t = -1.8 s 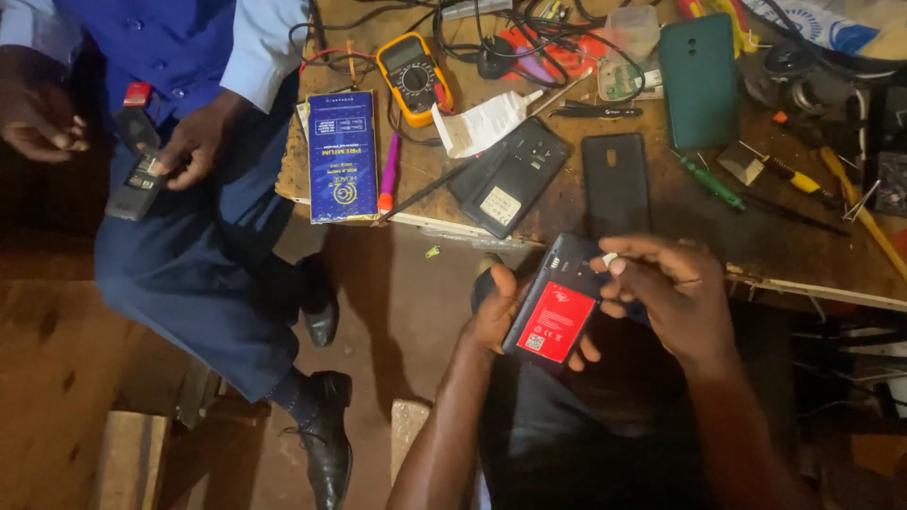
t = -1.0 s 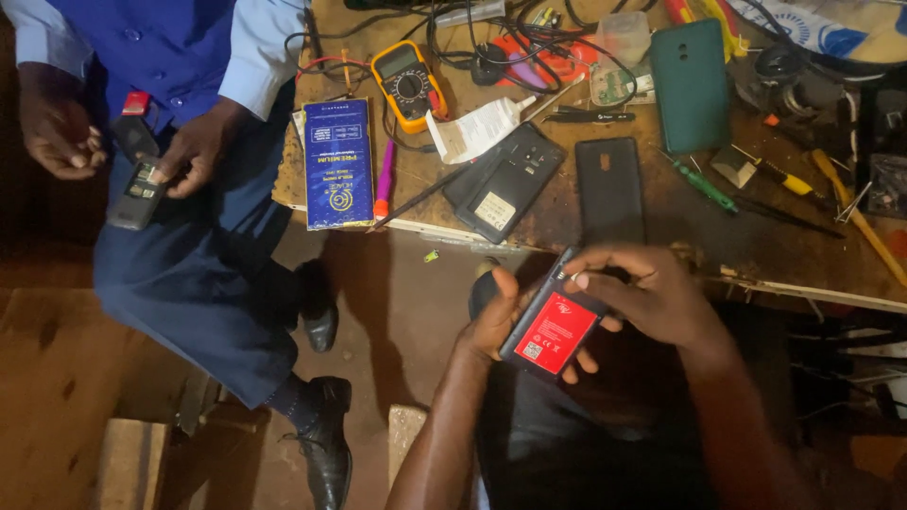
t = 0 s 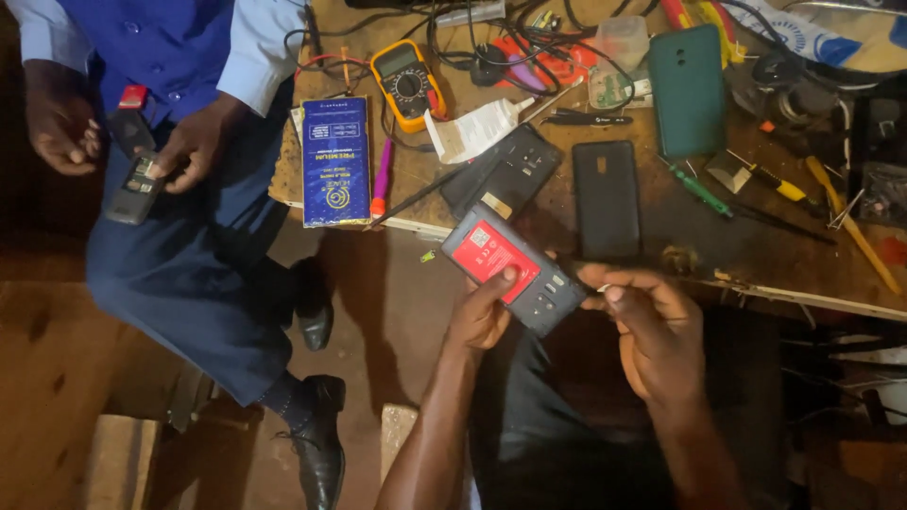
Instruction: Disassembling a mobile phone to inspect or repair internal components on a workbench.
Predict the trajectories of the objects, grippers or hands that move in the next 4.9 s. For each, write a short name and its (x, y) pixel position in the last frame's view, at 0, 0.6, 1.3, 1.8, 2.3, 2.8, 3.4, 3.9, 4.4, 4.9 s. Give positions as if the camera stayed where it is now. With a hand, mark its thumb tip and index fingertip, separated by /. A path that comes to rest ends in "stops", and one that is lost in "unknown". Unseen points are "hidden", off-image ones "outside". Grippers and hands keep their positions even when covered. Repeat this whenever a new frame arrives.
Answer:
small white SIM card: (604, 289) (598, 286) (586, 279) (584, 279) (582, 277) (585, 275) (575, 280) stops
left hand: (514, 271)/(507, 237) (524, 278)/(518, 248) (534, 282)/(523, 247) (535, 283)/(526, 247) (540, 281)/(530, 247) (537, 282)/(530, 250) (541, 279)/(533, 248) stops
right hand: (613, 291)/(607, 276) (602, 289)/(605, 274) (595, 283)/(597, 266) (592, 278)/(591, 265) (594, 273)/(590, 261) (597, 271)/(592, 260) (587, 275)/(581, 262) (587, 274)/(581, 262) (588, 274)/(584, 263) (590, 273)/(574, 262)

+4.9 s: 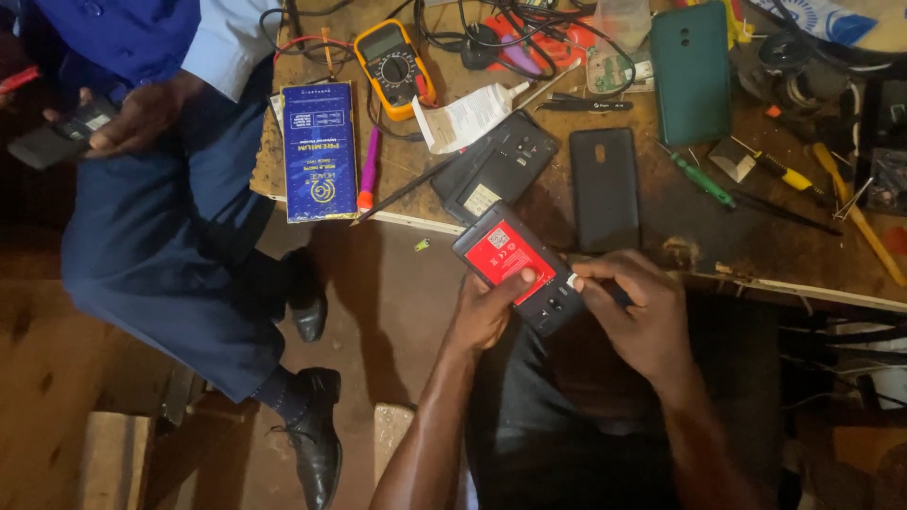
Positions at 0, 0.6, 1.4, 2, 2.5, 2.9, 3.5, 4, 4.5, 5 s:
left hand: (540, 279)/(530, 242) (535, 279)/(527, 243) (536, 281)/(529, 244) (536, 277)/(531, 247) (544, 280)/(533, 259) stops

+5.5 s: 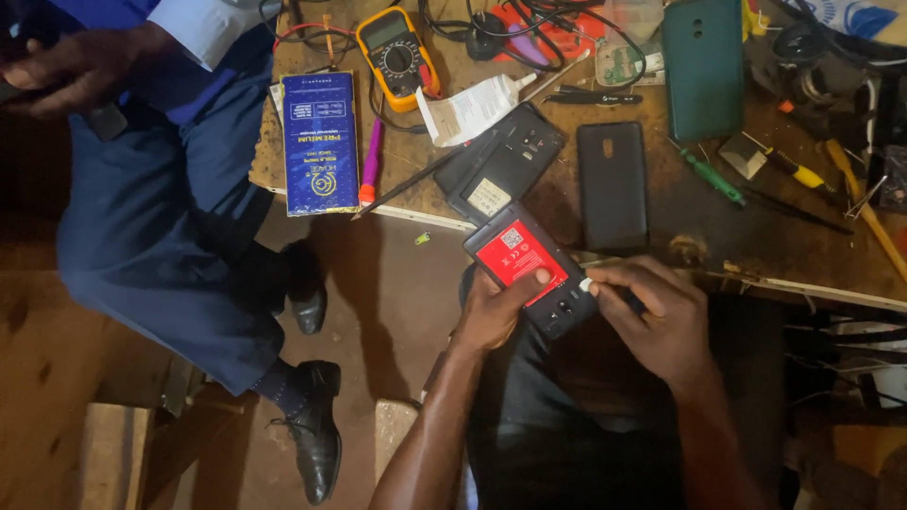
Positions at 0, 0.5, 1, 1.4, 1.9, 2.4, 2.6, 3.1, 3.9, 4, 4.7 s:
dark smartphone with red battery: (529, 269) (525, 268) (525, 268) (530, 269) (524, 267) (525, 268) (523, 267) (524, 266) (532, 271) (532, 271) (605, 285)
left hand: (547, 278)/(541, 255) (543, 271)/(539, 249) (544, 271)/(539, 253) (550, 273)/(543, 255) (541, 276)/(535, 253) (543, 275)/(536, 251) (543, 272)/(534, 247) (542, 275)/(533, 246) (551, 278)/(542, 249) (551, 277)/(542, 247) (514, 304)/(600, 299)
right hand: (595, 280)/(588, 267) (590, 278)/(583, 265) (588, 286)/(580, 271) (597, 288)/(597, 270) (596, 288)/(584, 279) (595, 296)/(570, 290) (595, 291)/(584, 273) (593, 291)/(596, 279) (601, 285)/(592, 275) (600, 285)/(592, 274) (682, 257)/(668, 278)

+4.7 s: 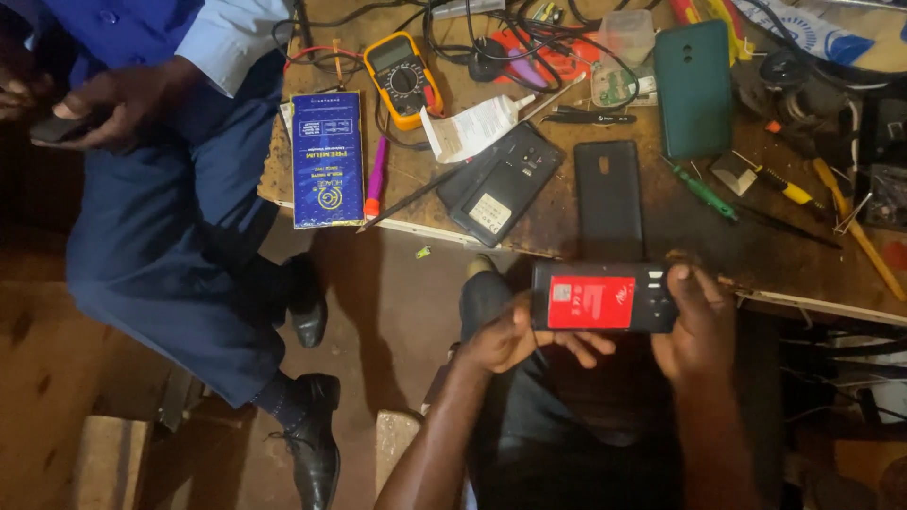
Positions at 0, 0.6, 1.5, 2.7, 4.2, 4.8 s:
dark smartphone with red battery: (602, 296) (595, 326) (557, 294) (561, 295) (555, 295) (548, 292)
left hand: (515, 314)/(598, 310) (575, 325)/(619, 335) (506, 276)/(600, 285) (483, 276)/(599, 279) (480, 277)/(594, 262) (475, 274)/(586, 257)
right hand: (677, 269)/(664, 290) (674, 233)/(673, 216) (668, 210)/(664, 204) stops

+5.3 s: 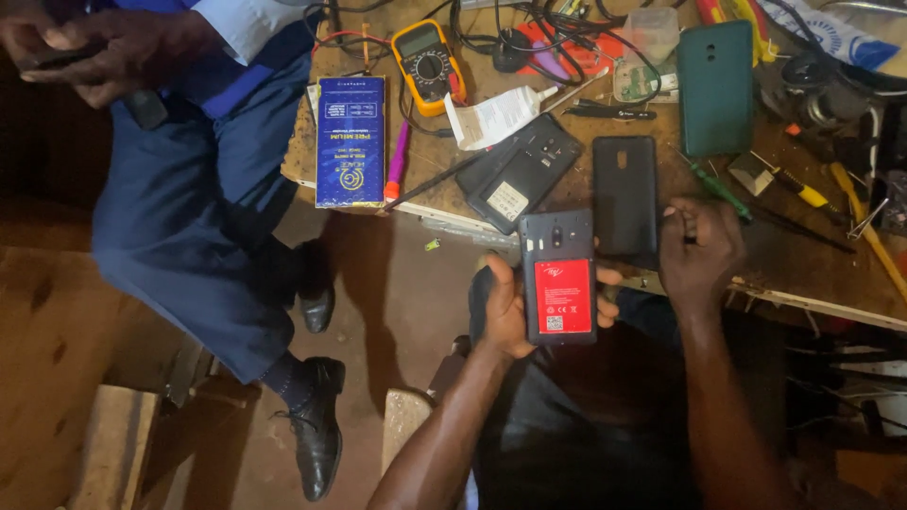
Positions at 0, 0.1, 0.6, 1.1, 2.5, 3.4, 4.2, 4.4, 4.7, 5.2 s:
dark smartphone with red battery: (558, 278) (556, 274) (557, 277) (555, 279) (558, 275) (528, 262) (538, 265) stops
left hand: (489, 257)/(597, 243) (487, 260)/(595, 245) (490, 263)/(593, 247) (491, 261)/(597, 259) (496, 258)/(601, 264) (463, 256)/(568, 240) (491, 261)/(574, 229) stops
right hand: (678, 207)/(677, 202) (679, 212)/(675, 203) (680, 215)/(674, 205) (679, 218)/(671, 206) (674, 212)/(670, 212) stops

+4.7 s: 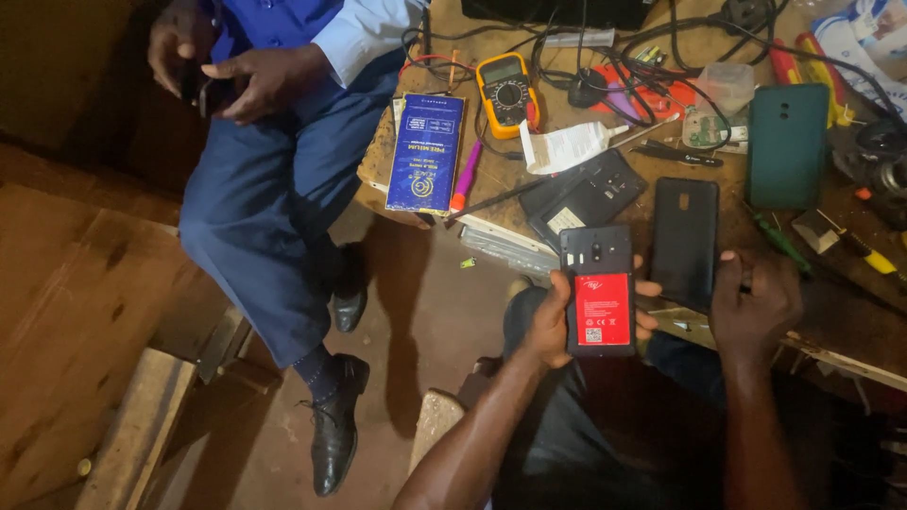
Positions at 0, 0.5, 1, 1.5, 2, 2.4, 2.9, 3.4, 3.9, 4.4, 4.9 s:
dark smartphone with red battery: (598, 290) (598, 292) (603, 287) (603, 292) (614, 305) (613, 294) (613, 297) (610, 302) (610, 298) (609, 297) (598, 287)
left hand: (555, 277)/(639, 264) (554, 276)/(639, 263) (544, 274)/(637, 259) (547, 279)/(647, 266) (546, 281)/(657, 278) (543, 277)/(653, 270) (545, 279)/(655, 271) (545, 279)/(656, 272) (544, 278)/(656, 272) (542, 277)/(652, 268) (532, 268)/(638, 257)
right hand: (737, 256)/(728, 259) (738, 256)/(727, 259) (739, 254)/(728, 256) (740, 252)/(734, 255) (738, 254)/(737, 277) (739, 254)/(735, 271) (741, 254)/(733, 264) stops

